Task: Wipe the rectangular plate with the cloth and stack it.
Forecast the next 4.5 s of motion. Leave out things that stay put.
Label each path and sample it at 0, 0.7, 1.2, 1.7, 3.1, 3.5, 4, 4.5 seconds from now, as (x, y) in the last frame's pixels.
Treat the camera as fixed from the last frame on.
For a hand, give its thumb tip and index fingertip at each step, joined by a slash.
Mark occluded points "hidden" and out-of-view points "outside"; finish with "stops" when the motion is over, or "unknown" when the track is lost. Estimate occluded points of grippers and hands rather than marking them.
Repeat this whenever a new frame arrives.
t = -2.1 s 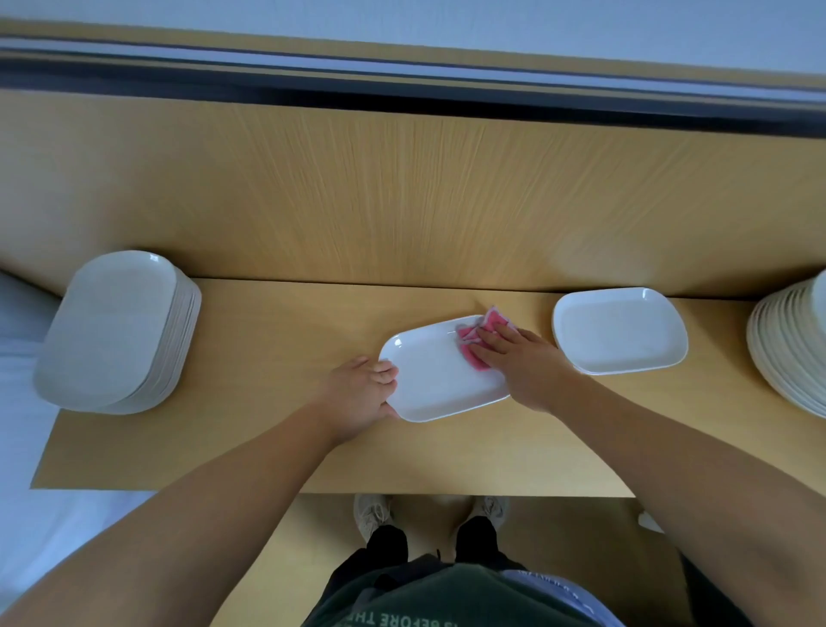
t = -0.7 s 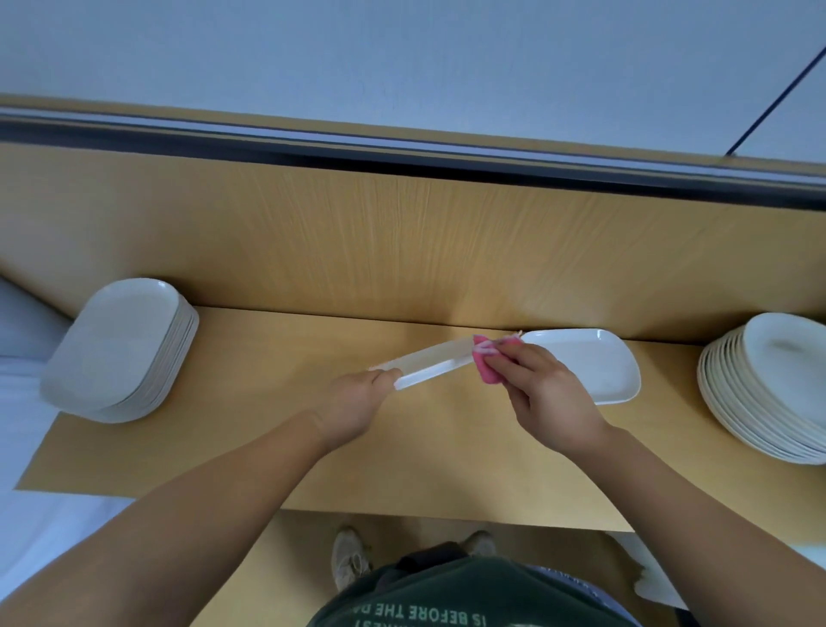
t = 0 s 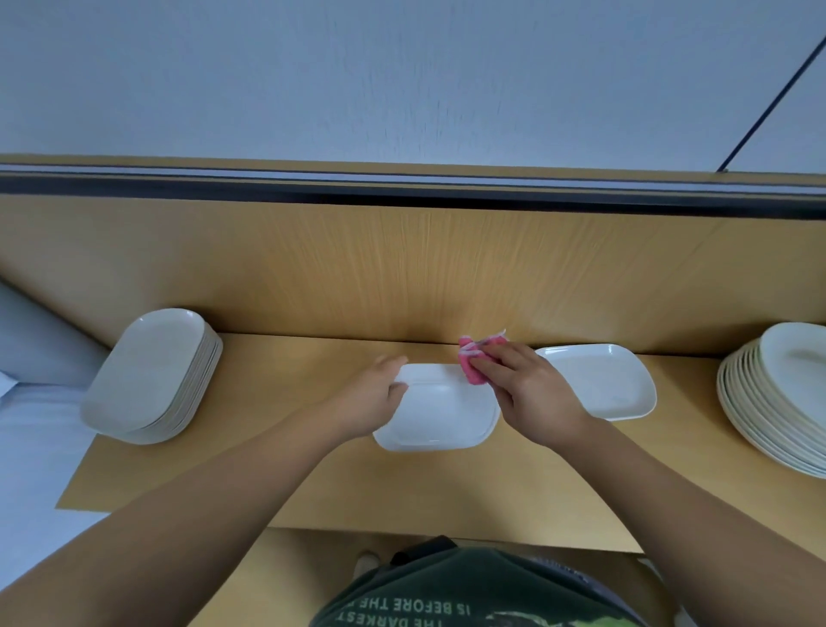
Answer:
pink cloth: (475, 358) (440, 373) (464, 382) (484, 405) (448, 437) (456, 416) (461, 403) (450, 388)
left hand: (403, 382)/(406, 361) (397, 406)/(397, 394) (410, 449)/(407, 383) (411, 461)/(404, 389) (422, 446)/(407, 388) (419, 449)/(408, 390) (419, 445)/(405, 385) (420, 452)/(408, 393)
right hand: (494, 373)/(470, 356) (458, 400)/(428, 366) (481, 394)/(461, 374) (492, 417)/(479, 390) (451, 474)/(428, 450) (473, 437)/(443, 412) (474, 425)/(444, 392) (466, 406)/(431, 382)

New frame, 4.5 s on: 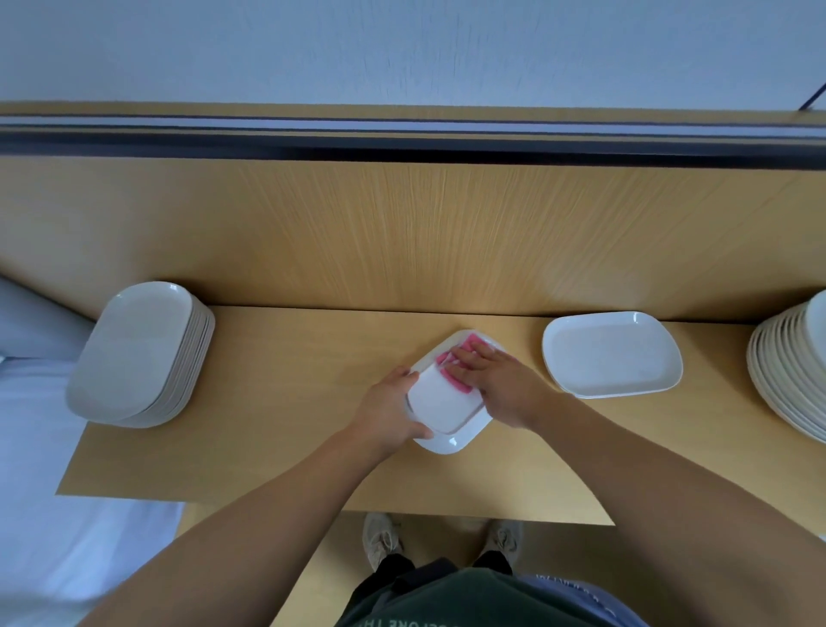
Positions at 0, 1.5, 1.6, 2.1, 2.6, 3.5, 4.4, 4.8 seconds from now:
pink cloth: (462, 362) (391, 351) (362, 351) (275, 361) (277, 354) (591, 359) (682, 367) (672, 359)
white rectangular plate: (454, 390) (243, 363) (205, 366) (111, 369) (121, 359) (124, 351) stops
left hand: (433, 433)/(418, 369) (237, 447)/(258, 419) (197, 451)/(221, 423) (112, 448)/(131, 413) (130, 420)/(147, 401) (474, 355)/(480, 338) (537, 343)/(532, 328) (522, 337)/(525, 326)
right hand: (480, 381)/(442, 356) (423, 357)/(378, 337) (397, 359)/(350, 340) (307, 366)/(256, 352) (307, 359)/(262, 343) (615, 380)/(583, 344) (709, 385)/(674, 365) (700, 380)/(663, 345)

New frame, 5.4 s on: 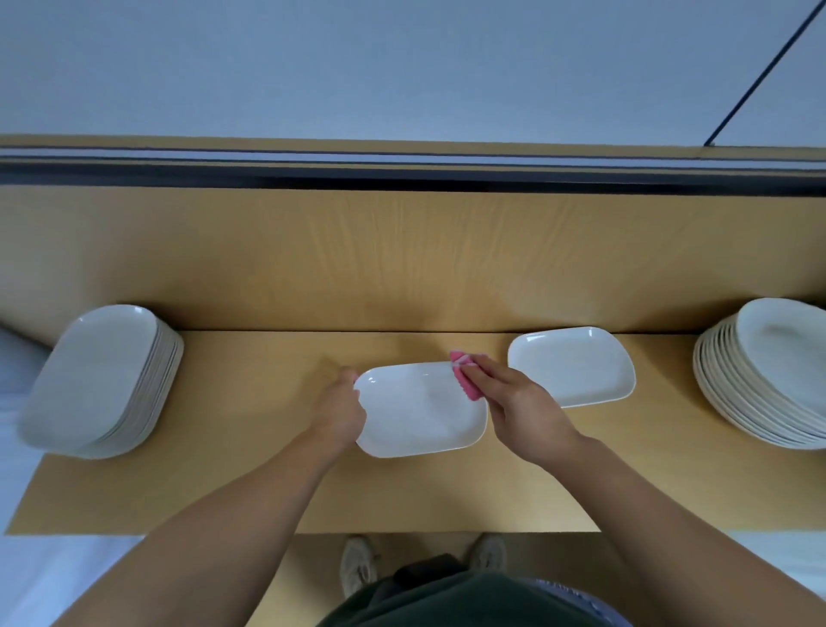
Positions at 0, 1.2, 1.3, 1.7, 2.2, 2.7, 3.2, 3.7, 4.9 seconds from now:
pink cloth: (465, 375) (432, 390) (418, 391) (381, 393) (378, 422) (426, 431) (425, 390) (445, 419) (461, 361)
white rectangular plate: (421, 408) (411, 413) (412, 413) (412, 413) (411, 413) (411, 413) (413, 410) (413, 413) (434, 396)
left hand: (351, 395)/(356, 381) (364, 449)/(347, 375) (364, 448)/(347, 375) (364, 445)/(347, 374) (364, 441)/(350, 376) (360, 445)/(351, 377) (368, 456)/(378, 404) (371, 445)/(376, 407) (390, 390)/(390, 385)
right hand: (489, 392)/(455, 363) (418, 421)/(413, 373) (406, 422)/(398, 375) (373, 434)/(357, 387) (374, 460)/(350, 425) (431, 457)/(406, 431) (457, 421)/(419, 402) (447, 445)/(432, 414) (489, 366)/(455, 356)

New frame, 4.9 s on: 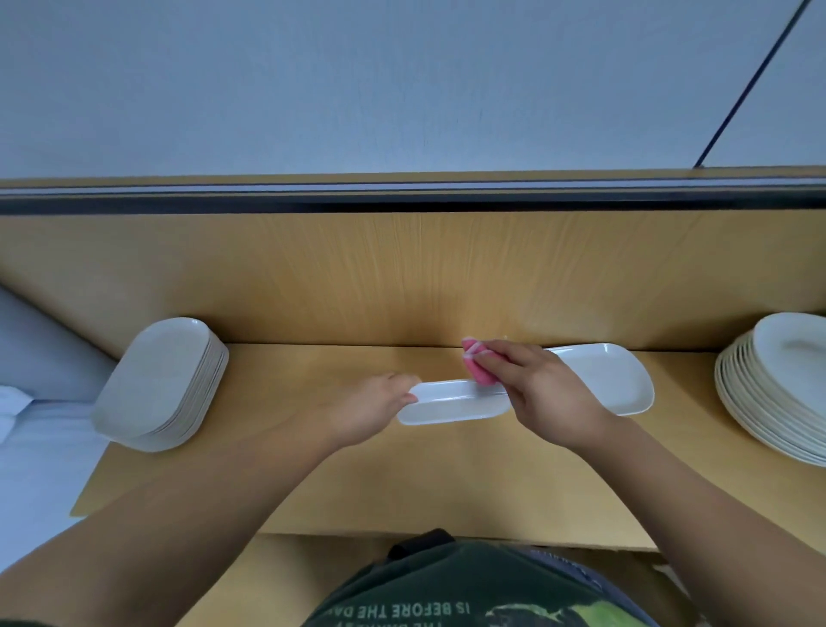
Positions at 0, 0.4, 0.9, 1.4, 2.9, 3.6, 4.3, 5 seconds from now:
pink cloth: (478, 362) (463, 364) (429, 355) (441, 356) (484, 396) (440, 413) (472, 392) (428, 404)
white rectangular plate: (454, 401) (447, 404) (441, 386) (438, 389) (434, 404) (441, 396) stops
left hand: (413, 390)/(413, 388) (412, 385)/(415, 390) (403, 385)/(402, 372) (399, 385)/(398, 373) (406, 441)/(407, 388) (411, 436)/(408, 381) (412, 440)/(408, 385) (411, 438)/(412, 392)
right hand: (503, 367)/(472, 358) (489, 376)/(456, 359) (455, 391)/(420, 366) (469, 398)/(430, 369) (489, 413)/(476, 385) (465, 462)/(431, 426) (497, 415)/(461, 381) (450, 430)/(405, 412)

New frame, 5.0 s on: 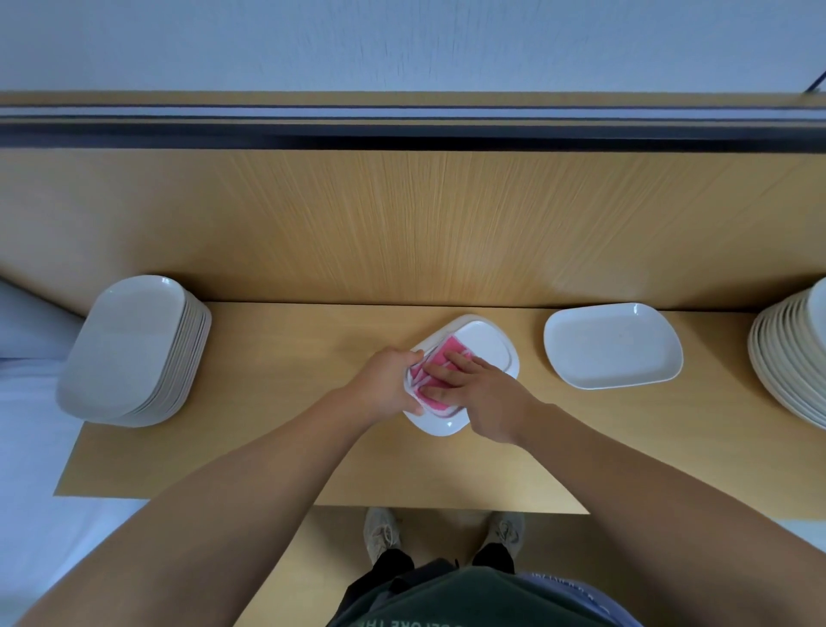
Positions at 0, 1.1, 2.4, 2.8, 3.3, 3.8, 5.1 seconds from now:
pink cloth: (440, 374) (494, 352) (289, 351) (250, 355) (243, 352) (403, 336) (692, 361)
white rectangular plate: (460, 375) (450, 371) (159, 351) (147, 344) (147, 342) (120, 349) (120, 349)
white rectangular plate: (613, 345) (613, 345) (613, 345) (613, 345) (613, 345) (613, 345) (593, 352)
left hand: (423, 413)/(422, 359) (426, 407)/(424, 355) (123, 445)/(152, 417) (114, 442)/(138, 411) (131, 403)/(137, 385) (303, 352)/(304, 329) (541, 334)/(547, 314)
right hand: (464, 401)/(415, 383) (512, 368)/(485, 351) (322, 365)/(283, 355) (284, 367)/(246, 357) (276, 367)/(238, 356) (424, 348)/(398, 336) (710, 387)/(691, 360)

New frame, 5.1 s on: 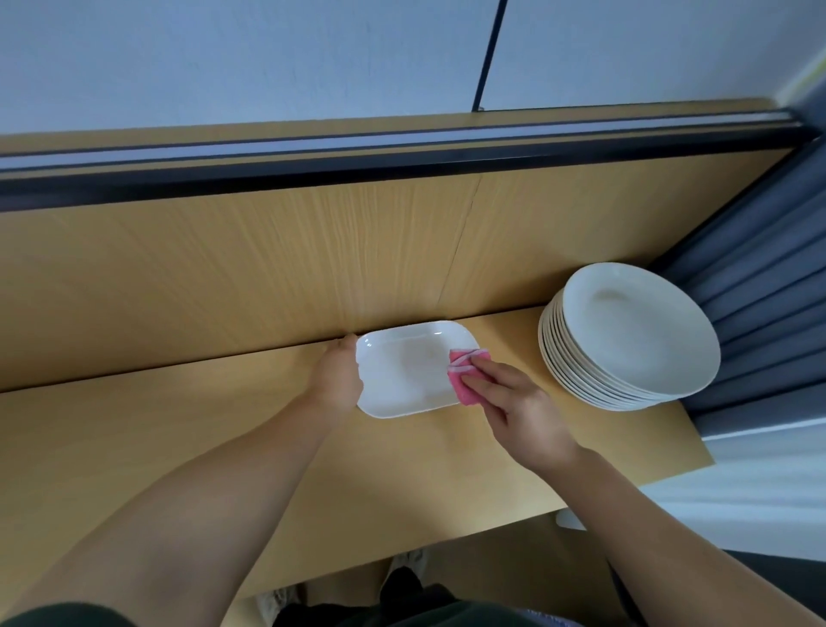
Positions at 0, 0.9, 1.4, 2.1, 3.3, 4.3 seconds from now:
pink cloth: (467, 375) (260, 415) (270, 409) (203, 431) (271, 465) (279, 424)
white rectangular plate: (417, 368) (270, 433) (265, 442) (271, 441) (265, 437) (273, 435)
left hand: (346, 366)/(355, 343) (153, 440)/(168, 400) (181, 489)/(164, 414) (178, 506)/(166, 415) (167, 500)/(161, 417) (194, 511)/(195, 486)
right hand: (486, 397)/(464, 374) (287, 431)/(253, 417) (270, 450)/(262, 417) (183, 489)/(176, 433) (300, 493)/(264, 491) (287, 458)/(269, 420)

